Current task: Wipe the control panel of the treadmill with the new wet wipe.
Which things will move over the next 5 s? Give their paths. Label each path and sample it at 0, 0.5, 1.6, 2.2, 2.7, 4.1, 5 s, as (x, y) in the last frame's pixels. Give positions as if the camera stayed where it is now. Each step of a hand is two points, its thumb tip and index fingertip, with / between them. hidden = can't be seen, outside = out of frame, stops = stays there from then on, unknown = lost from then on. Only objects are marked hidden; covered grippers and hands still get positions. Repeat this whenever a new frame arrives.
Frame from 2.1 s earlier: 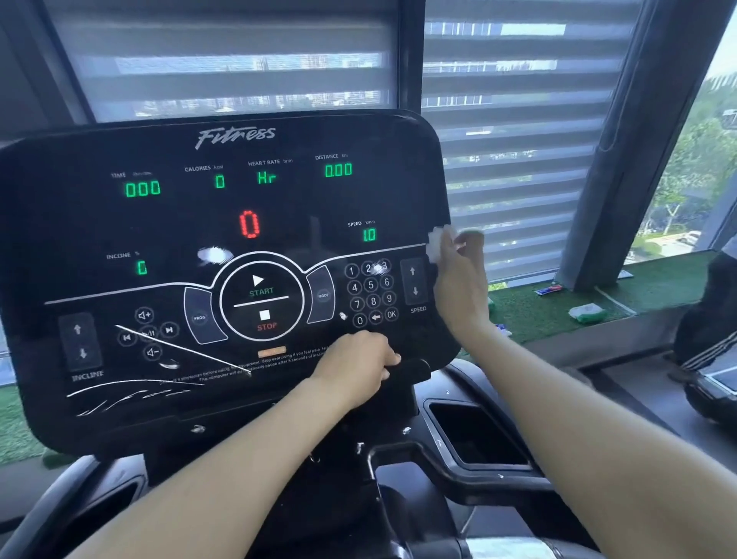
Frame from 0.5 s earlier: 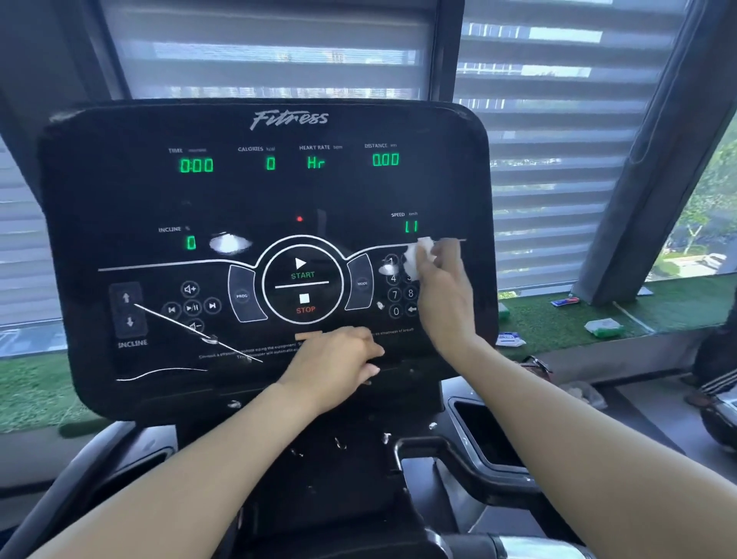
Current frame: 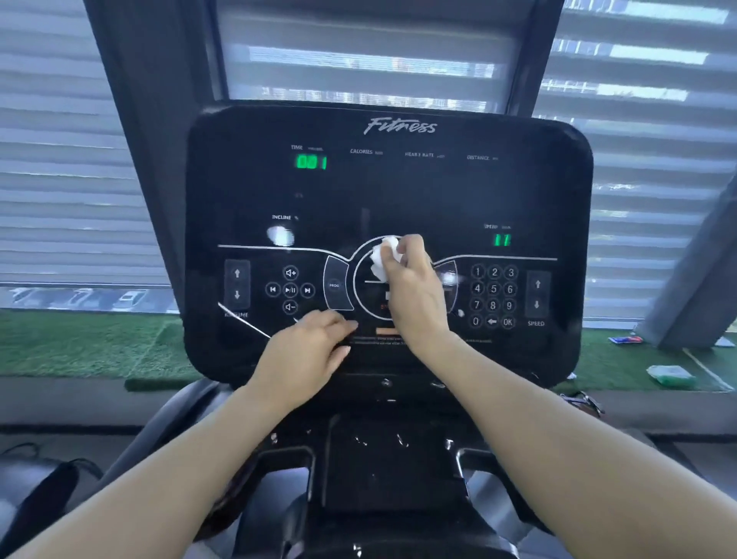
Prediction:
white wet wipe: (385, 257) (282, 255) (229, 293) (363, 290) (482, 302) (540, 341) (387, 311)
left hand: (350, 343)/(358, 316) (239, 330)/(237, 289) (203, 329)/(186, 288) (339, 331)/(346, 295) (464, 358)/(464, 338) (475, 367)/(478, 354) (348, 369)/(351, 356)
right hand: (377, 251)/(382, 261) (295, 255)/(284, 237) (252, 299)/(248, 285) (385, 312)/(375, 280) (481, 298)/(492, 310) (569, 336)/(553, 341) (416, 341)/(403, 309)

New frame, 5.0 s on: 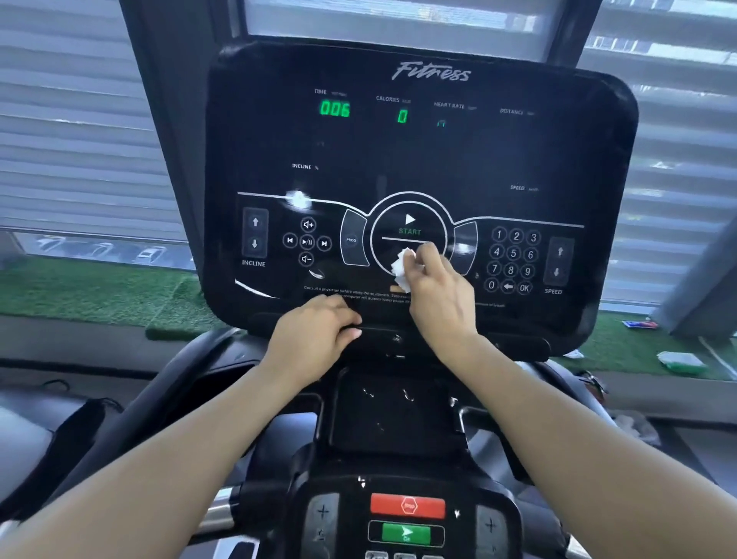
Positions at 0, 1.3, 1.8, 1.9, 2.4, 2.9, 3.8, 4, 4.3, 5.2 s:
white wet wipe: (402, 270) (380, 277) (345, 298) (337, 292) (325, 292) (317, 288) (307, 299) (256, 280) (211, 263) (318, 309)
left hand: (361, 323)/(363, 312) (292, 313)/(295, 299) (269, 316)/(276, 305) (269, 316)/(276, 305) (272, 318)/(275, 304) (272, 317)/(275, 304) (266, 323)/(275, 301) (238, 320)/(242, 291) (211, 326)/(199, 294) (301, 318)/(304, 296)
right hand: (429, 301)/(419, 268) (405, 315)/(395, 274) (370, 315)/(357, 292) (355, 289)/(352, 285) (353, 294)/(339, 282) (343, 291)/(328, 276) (331, 293)/(318, 290) (273, 274)/(274, 269) (228, 256)/(228, 255) (318, 309)/(323, 303)

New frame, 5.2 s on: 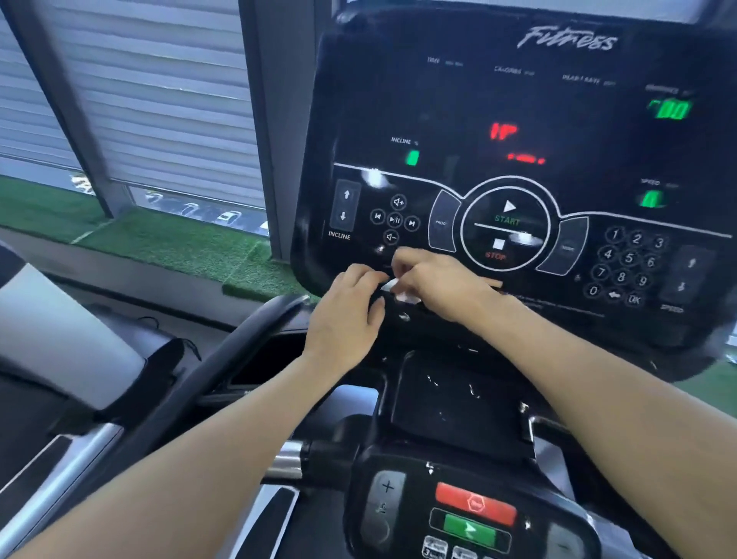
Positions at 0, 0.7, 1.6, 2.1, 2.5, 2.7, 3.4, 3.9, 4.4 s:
white wet wipe: (397, 289) (415, 280) (595, 331) (591, 331) (613, 334) (564, 310) (570, 272) (605, 335) (694, 315)
left hand: (379, 296)/(384, 274) (391, 308)/(392, 298) (511, 336)/(522, 327) (524, 337)/(532, 326) (558, 344)/(572, 330) (538, 343)/(548, 329) (534, 355)/(540, 339) (578, 346)/(581, 333) (598, 359)/(596, 354)
right hand: (398, 289)/(404, 284) (445, 299)/(429, 296) (611, 330)/(596, 330) (624, 352)/(594, 350) (646, 364)/(622, 356) (578, 324)/(576, 318) (590, 293)/(580, 281) (633, 355)/(608, 349) (736, 332)/(706, 312)

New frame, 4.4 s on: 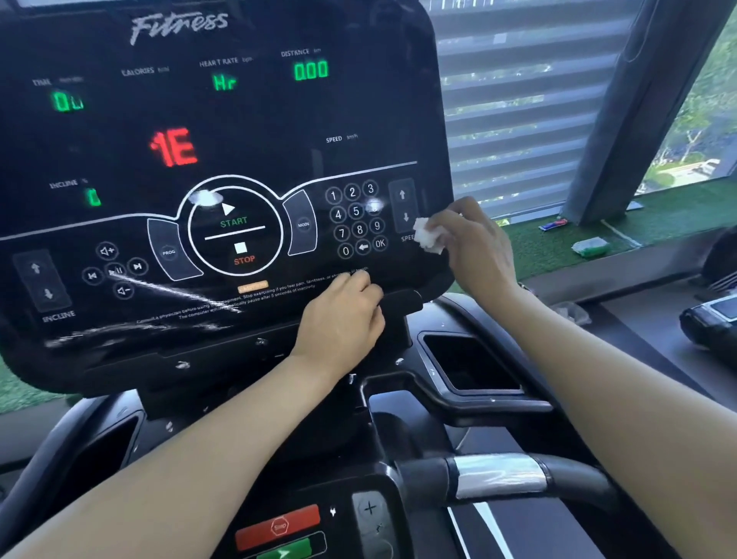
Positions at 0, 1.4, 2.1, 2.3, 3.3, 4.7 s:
white wet wipe: (427, 235) (375, 311) (374, 305) (340, 320) (404, 295) (307, 321)
left hand: (374, 309)/(373, 305) (366, 311)/(375, 298) (379, 309)/(372, 305) (329, 319)/(334, 309) (386, 327)/(403, 315) (274, 360)/(301, 333)
right hand: (456, 235)/(432, 229) (378, 318)/(368, 308) (393, 299)/(384, 301) (392, 312)/(382, 318) (442, 322)/(432, 325) (394, 318)/(381, 301)

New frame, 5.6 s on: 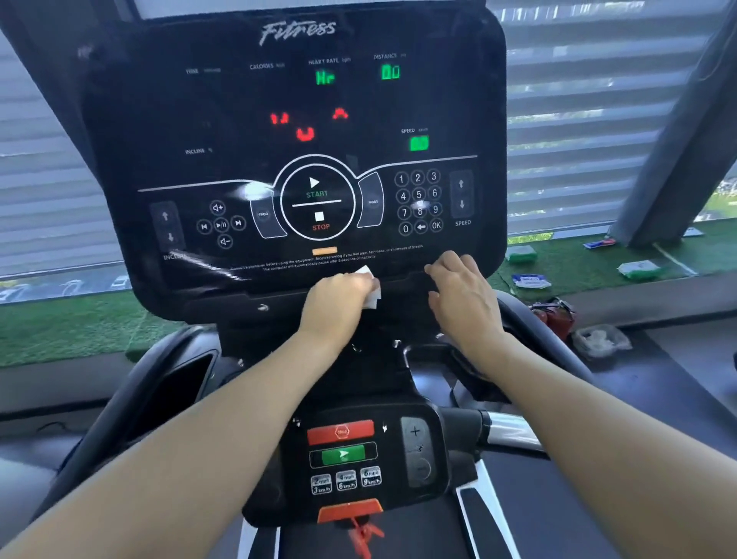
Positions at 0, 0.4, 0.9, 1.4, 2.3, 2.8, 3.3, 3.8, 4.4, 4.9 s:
white wet wipe: (368, 287) (305, 295) (300, 300) (307, 299) (315, 293) (262, 297) (235, 299) (260, 300) (273, 300) (200, 310)
left hand: (356, 295)/(370, 290) (293, 301)/(303, 302) (299, 297)/(306, 294) (312, 295)/(315, 289) (310, 305)/(316, 307) (255, 322)/(269, 300) (233, 318)/(242, 303) (260, 308)/(273, 306) (270, 295)/(280, 295) (198, 309)/(208, 311)
right hand: (440, 287)/(433, 272) (390, 328)/(378, 305) (388, 318)/(373, 293) (386, 315)/(372, 289) (389, 322)/(376, 299) (381, 308)/(373, 290) (355, 328)/(339, 305) (349, 326)/(339, 307) (350, 327)/(338, 307) (353, 333)/(339, 310)

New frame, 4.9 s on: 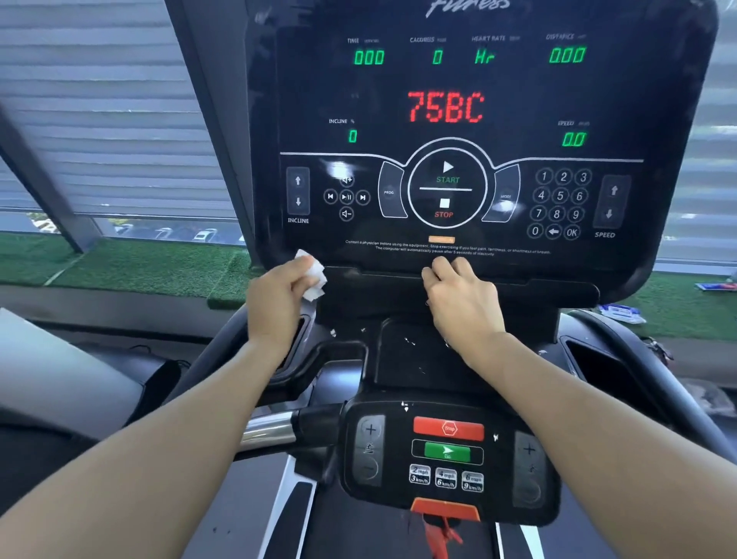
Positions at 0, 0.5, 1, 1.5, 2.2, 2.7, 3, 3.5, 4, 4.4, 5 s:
white wet wipe: (311, 275) (317, 269) (364, 272) (453, 279) (581, 312) (626, 331) (619, 292) (612, 295) (625, 328) (611, 320) (581, 333)
left hand: (309, 273)/(318, 278) (313, 276)/(317, 257) (353, 287)/(375, 263) (458, 288)/(457, 295) (584, 300)/(592, 296) (593, 326)/(600, 320) (567, 332)/(569, 320) (572, 349)/(576, 332) (571, 355)/(575, 340) (586, 363)/(573, 351) (592, 361)/(590, 343)
right hand: (452, 329)/(444, 303) (453, 326)/(445, 301) (447, 328)/(443, 305) (503, 296)/(494, 278) (587, 325)/(581, 338) (639, 344)/(643, 349) (646, 301)/(644, 288) (624, 296)/(623, 299) (649, 331)/(643, 330) (630, 325)/(618, 330) (602, 358)/(581, 346)

